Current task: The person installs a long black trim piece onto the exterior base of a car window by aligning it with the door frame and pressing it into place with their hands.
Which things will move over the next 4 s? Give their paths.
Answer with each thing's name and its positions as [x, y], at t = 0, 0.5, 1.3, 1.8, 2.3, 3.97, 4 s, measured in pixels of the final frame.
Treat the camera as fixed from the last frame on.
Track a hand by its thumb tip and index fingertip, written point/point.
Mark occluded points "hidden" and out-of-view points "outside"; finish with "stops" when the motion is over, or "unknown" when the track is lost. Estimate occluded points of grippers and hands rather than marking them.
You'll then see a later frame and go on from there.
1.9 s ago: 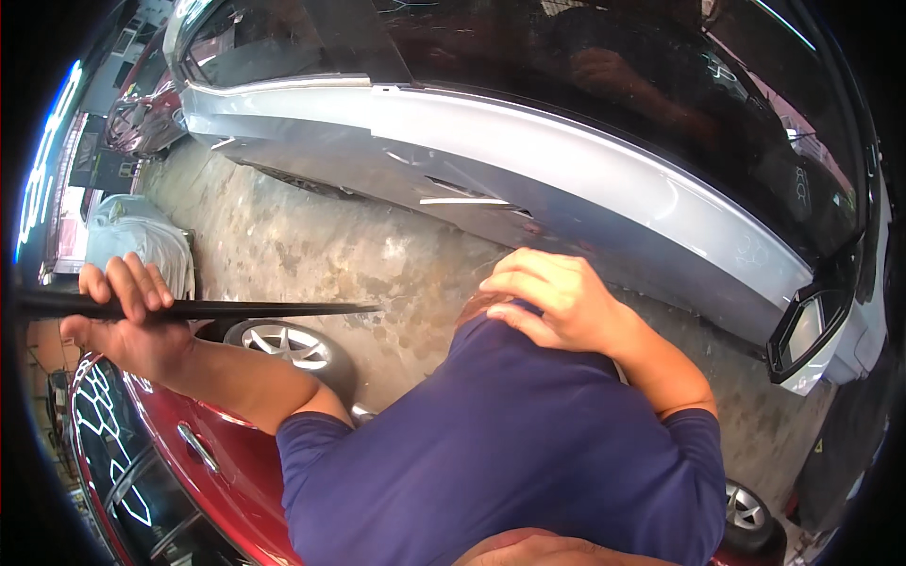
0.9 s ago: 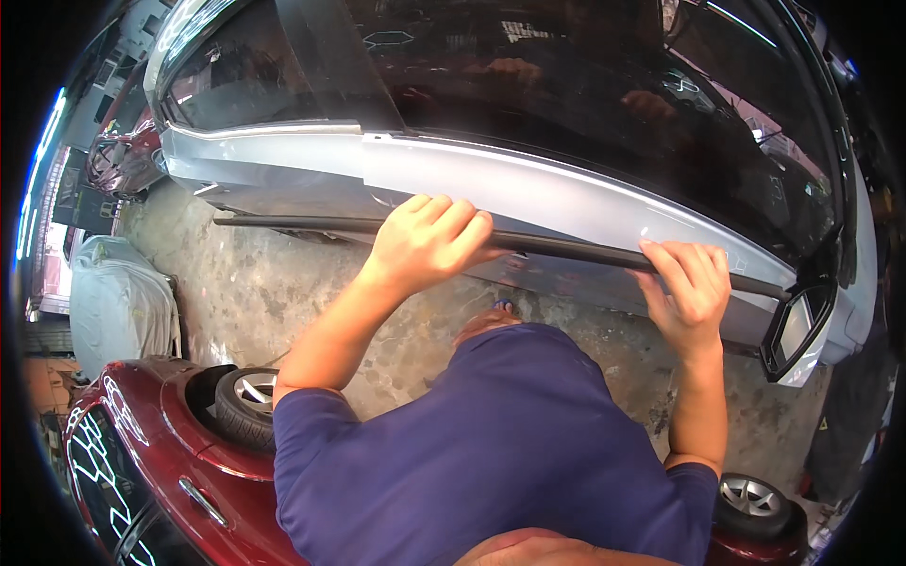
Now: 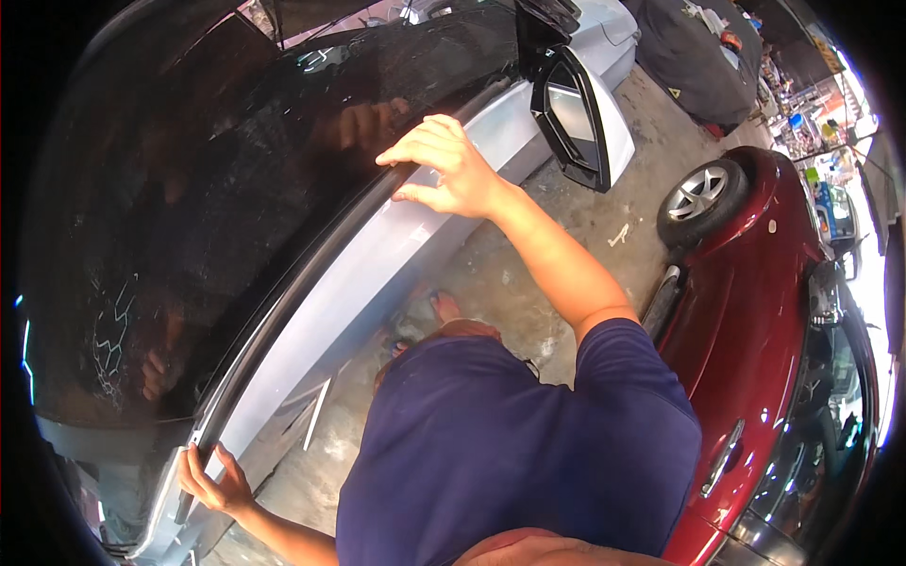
long black window trim strip: [311, 270] [331, 240] [335, 238] [347, 233] [341, 244] [263, 327] [263, 328]
left hand: [206, 447]/[186, 445] [212, 412]/[188, 406] [226, 395]/[204, 391] [235, 389]/[214, 379] [237, 392]/[216, 383] [195, 463]/[186, 467] [193, 464]/[184, 467]
right hand: [400, 199]/[387, 166] [431, 171]/[423, 144] [446, 165]/[442, 138] [446, 167]/[439, 140] [446, 166]/[441, 140] [451, 132]/[454, 111] [452, 133]/[455, 111]

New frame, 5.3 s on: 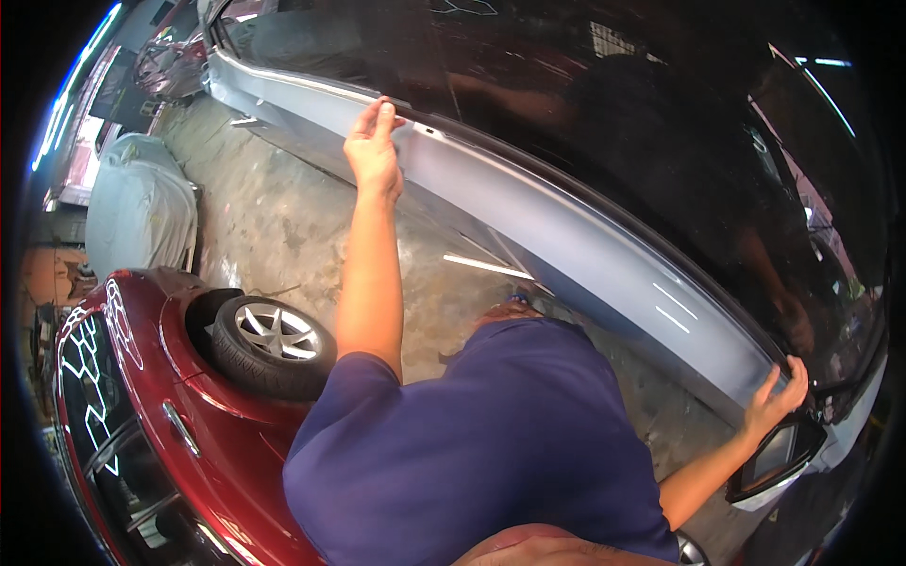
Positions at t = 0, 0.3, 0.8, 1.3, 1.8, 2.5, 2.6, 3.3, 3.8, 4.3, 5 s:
long black window trim strip: [609, 211] [619, 219] [619, 226] [614, 232] [617, 226] [633, 224] [634, 223] [627, 220] [622, 217] [628, 216] [595, 232]
left hand: [391, 107]/[387, 102] [411, 119]/[406, 116] [409, 131]/[404, 121] [395, 133]/[392, 128] [402, 123]/[400, 118] [424, 117]/[418, 118] [426, 117]/[420, 118] [432, 114]/[424, 118] [422, 115]/[417, 116] [424, 115]/[418, 116] [378, 137]/[378, 126]

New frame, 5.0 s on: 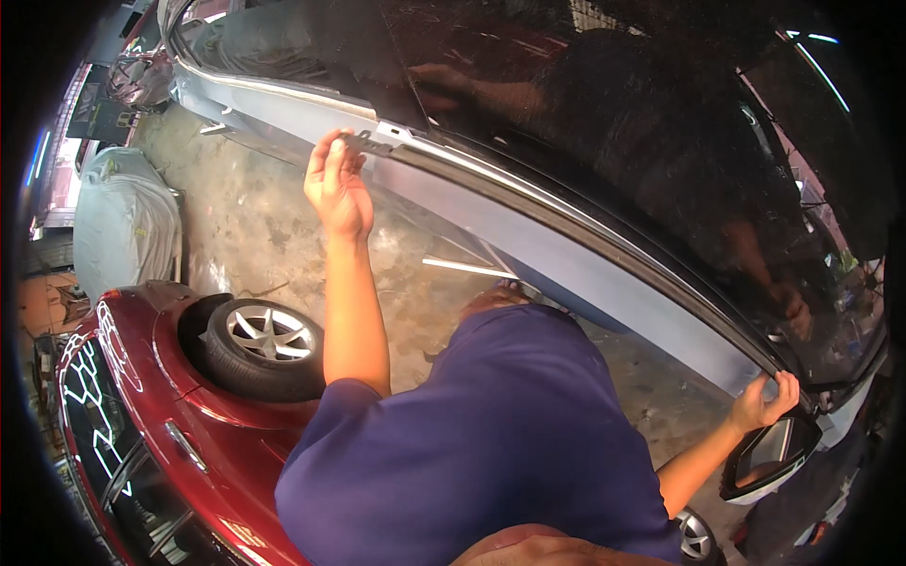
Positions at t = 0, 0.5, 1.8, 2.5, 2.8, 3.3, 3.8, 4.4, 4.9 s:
long black window trim strip: [580, 235] [567, 252] [605, 225] [599, 226] [598, 228] [602, 226] [602, 221] [603, 197] [593, 200]
left hand: [342, 143]/[341, 130] [311, 168]/[320, 136] [369, 125]/[365, 125] [377, 122]/[374, 122] [372, 124]/[370, 127] [371, 124]/[368, 124] [375, 118]/[369, 119] [391, 128]/[377, 110] [394, 127]/[379, 108]
right hand: [774, 371]/[781, 371] [783, 361]/[782, 387] [777, 368]/[787, 354] [771, 370]/[782, 361] [770, 373]/[781, 361] [774, 374]/[786, 362] [791, 370]/[805, 360] [811, 352]/[823, 342] [780, 360]/[793, 351]

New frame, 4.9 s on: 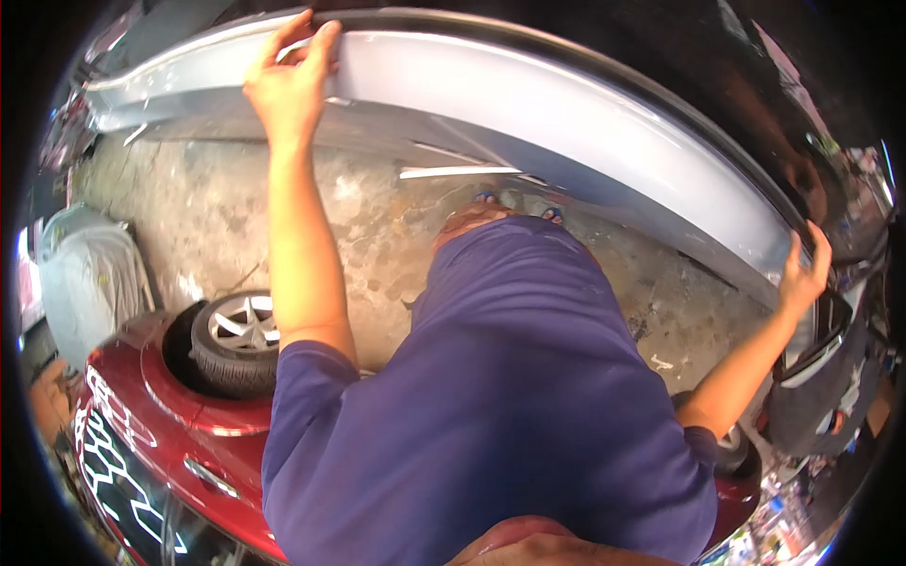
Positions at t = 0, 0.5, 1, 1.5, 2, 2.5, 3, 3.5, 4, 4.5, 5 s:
long black window trim strip: [595, 65] [662, 109] [678, 120] [712, 166] [721, 194] [689, 207] [784, 233] [787, 236] [801, 240] [788, 236] [782, 225]
left hand: [336, 27]/[314, 16] [320, 30]/[302, 17] [312, 36]/[294, 23] [285, 44]/[273, 43] [273, 42]/[263, 41] outside [770, 237]/[788, 245] [777, 240]/[790, 238] [781, 242]/[790, 240] [780, 240]/[790, 240] [770, 222]/[787, 233]
right hand: [800, 234]/[811, 225] [782, 232]/[796, 226] [778, 231]/[793, 227] [807, 260]/[813, 257] [797, 259]/[812, 262] [736, 298]/[744, 297] [755, 348]/[755, 348] [843, 318]/[844, 307] [829, 304]/[825, 283] [823, 324]/[817, 313] [801, 333]/[801, 302]

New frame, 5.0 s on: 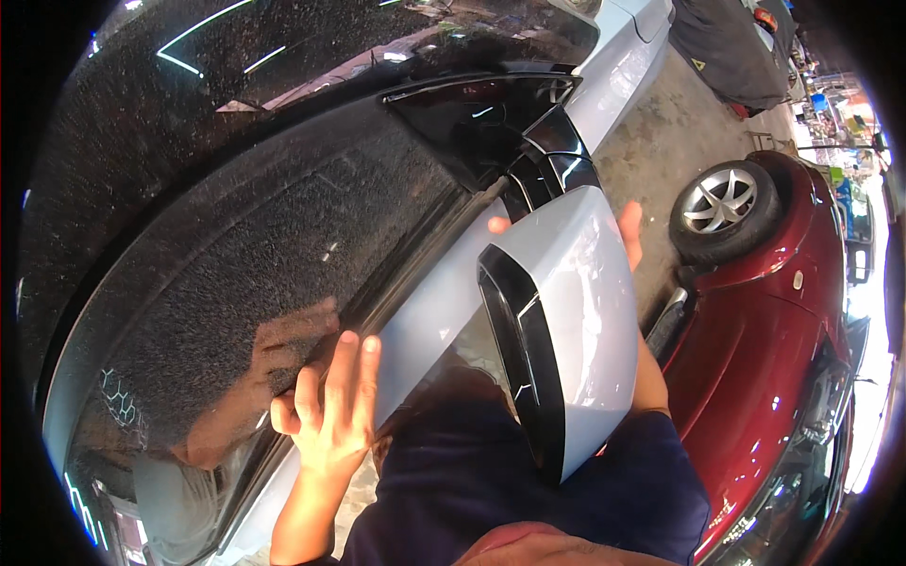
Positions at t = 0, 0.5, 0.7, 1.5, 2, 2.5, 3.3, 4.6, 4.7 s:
long black window trim strip: [360, 330] [362, 330] [363, 324] [332, 383] [322, 399] [335, 387] [361, 366] [249, 485] [248, 487]
left hand: [345, 376]/[364, 343] [355, 372]/[362, 344] [351, 370]/[361, 341] [305, 433]/[301, 421] [316, 438]/[309, 426] [321, 442]/[316, 433] [308, 450]/[312, 443] [220, 543]/[219, 540] [220, 544]/[220, 541]
right hand: [620, 213]/[557, 210] [604, 202]/[563, 208] [579, 213]/[542, 222] [422, 362]/[426, 326] [418, 286]/[487, 211] [423, 303]/[485, 221] [442, 293]/[467, 236] [403, 270]/[404, 243] [402, 269]/[403, 249]

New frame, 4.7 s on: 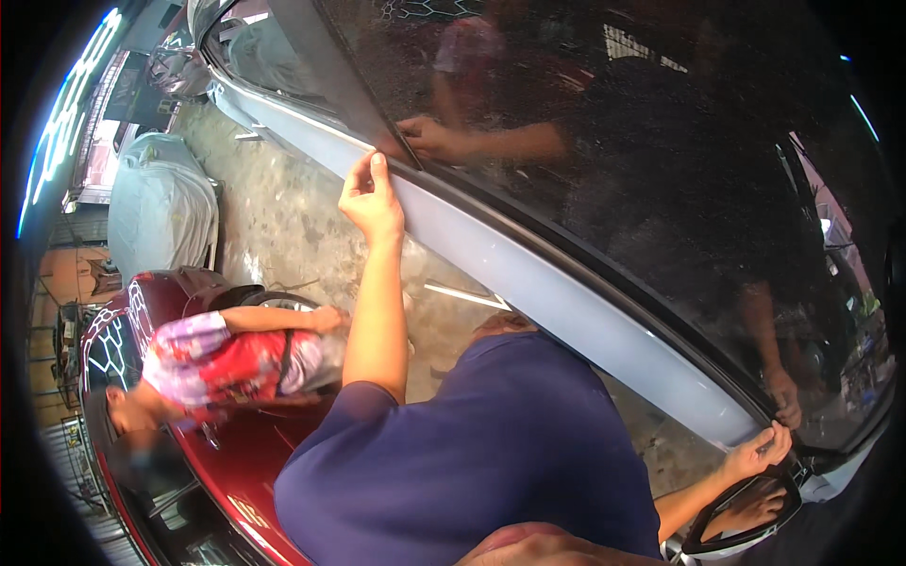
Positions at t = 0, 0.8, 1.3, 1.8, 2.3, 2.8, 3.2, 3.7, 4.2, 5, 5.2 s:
long black window trim strip: [602, 282] [604, 300] [615, 303] [619, 286] [672, 319] [740, 404] [748, 396] [752, 398] [745, 389] stops
left hand: [379, 156]/[375, 153] [331, 137]/[312, 102] [364, 177]/[316, 119] [526, 354]/[527, 269] [708, 429]/[741, 390] [760, 429]/[779, 431] [734, 384]/[747, 385] [730, 387]/[745, 393] [730, 386]/[737, 388] stops
right hand: [776, 430]/[779, 424] [774, 429]/[784, 425] [774, 427]/[783, 424] [771, 428]/[781, 426] [766, 421]/[779, 425] [769, 428]/[783, 429] [767, 431]/[783, 435] [766, 434]/[782, 435] [765, 421]/[780, 419] [791, 478]/[774, 463] [799, 477]/[784, 451]

